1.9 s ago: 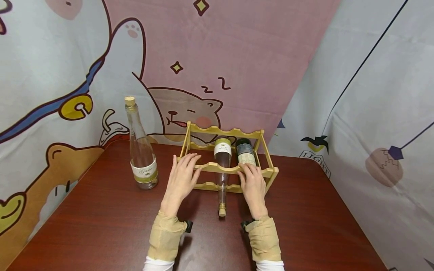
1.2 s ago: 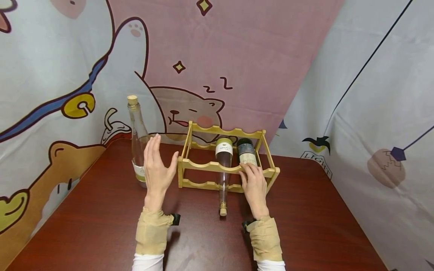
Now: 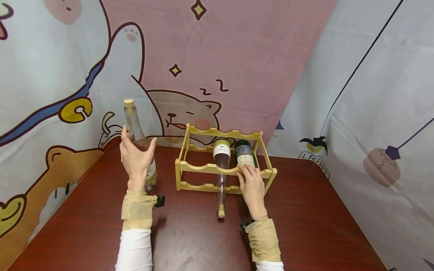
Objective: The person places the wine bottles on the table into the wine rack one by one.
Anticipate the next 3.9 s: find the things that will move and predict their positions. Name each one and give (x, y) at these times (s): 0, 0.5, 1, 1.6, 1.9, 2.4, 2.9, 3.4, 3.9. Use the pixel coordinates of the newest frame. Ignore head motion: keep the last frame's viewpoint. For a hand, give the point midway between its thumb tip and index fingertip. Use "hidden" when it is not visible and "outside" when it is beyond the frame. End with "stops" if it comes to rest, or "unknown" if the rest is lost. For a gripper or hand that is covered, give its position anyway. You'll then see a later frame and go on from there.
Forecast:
clear corked wine bottle with white and gold label: (139, 150) (139, 150) (140, 150) (140, 150) (140, 150) (143, 150) (147, 151) (151, 153) (159, 158)
left hand: (141, 133) (144, 133) (143, 135) (141, 136) (141, 136) (146, 137) (150, 139) (157, 140) (167, 144)

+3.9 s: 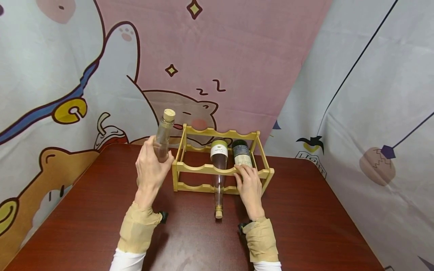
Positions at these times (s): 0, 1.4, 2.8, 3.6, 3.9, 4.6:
clear corked wine bottle with white and gold label: (155, 159) (168, 168) (199, 178) (210, 184) (215, 188) (219, 190)
left hand: (164, 145) (177, 155) (212, 172) (224, 181) (229, 186) (235, 188)
right hand: (237, 170) (236, 170) (231, 165) (235, 172) (242, 173) (249, 176)

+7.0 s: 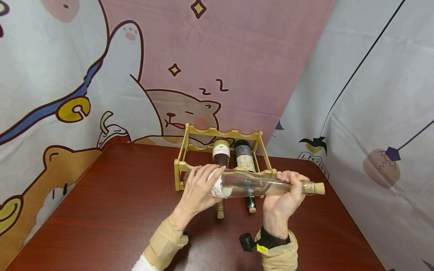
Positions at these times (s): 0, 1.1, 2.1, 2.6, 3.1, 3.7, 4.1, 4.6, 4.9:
clear corked wine bottle with white and gold label: (241, 184) (233, 179) (225, 175) (224, 178) (225, 181) (226, 186) stops
left hand: (227, 183) (218, 180) (209, 177) (210, 178) (214, 179) (216, 183) stops
right hand: (297, 177) (285, 169) (273, 170) (263, 179) (259, 185) (259, 195) (260, 198) stops

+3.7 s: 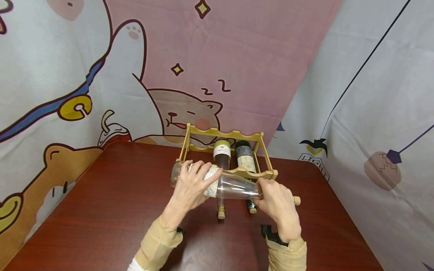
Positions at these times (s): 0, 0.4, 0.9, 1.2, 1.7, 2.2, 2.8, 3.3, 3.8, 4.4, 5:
clear corked wine bottle with white and gold label: (228, 186) (228, 187) (228, 187) (228, 187) (230, 188) (232, 191) (231, 193) (230, 198) (229, 201) (227, 201) (224, 198)
left hand: (218, 183) (217, 185) (216, 184) (216, 184) (217, 184) (226, 189) (200, 161) (190, 160) (189, 163) stops
right hand: (260, 196) (261, 199) (262, 199) (263, 198) (265, 201) (264, 203) (264, 208) (264, 215) (264, 219) (262, 221) (256, 222)

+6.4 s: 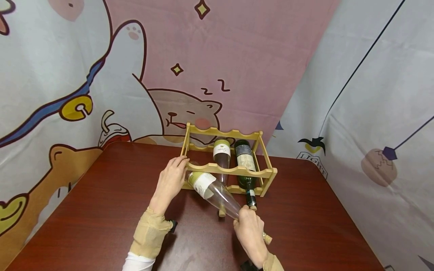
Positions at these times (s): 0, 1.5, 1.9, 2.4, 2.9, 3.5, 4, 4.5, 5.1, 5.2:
clear corked wine bottle with white and gold label: (216, 195) (205, 187) (203, 185) (203, 180) (201, 175) (203, 172) (206, 171) (205, 170) (200, 171) (200, 171)
right hand: (243, 221) (221, 218) (217, 214) (213, 207) (211, 201) (209, 194) (208, 188) (209, 185) (204, 187) (203, 187)

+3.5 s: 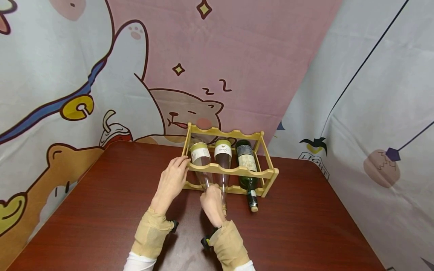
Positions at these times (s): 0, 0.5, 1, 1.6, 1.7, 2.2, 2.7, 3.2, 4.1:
right hand: (210, 194) (210, 188) (210, 185) (205, 187) (204, 187) (200, 187) (199, 186) (197, 193) (198, 192)

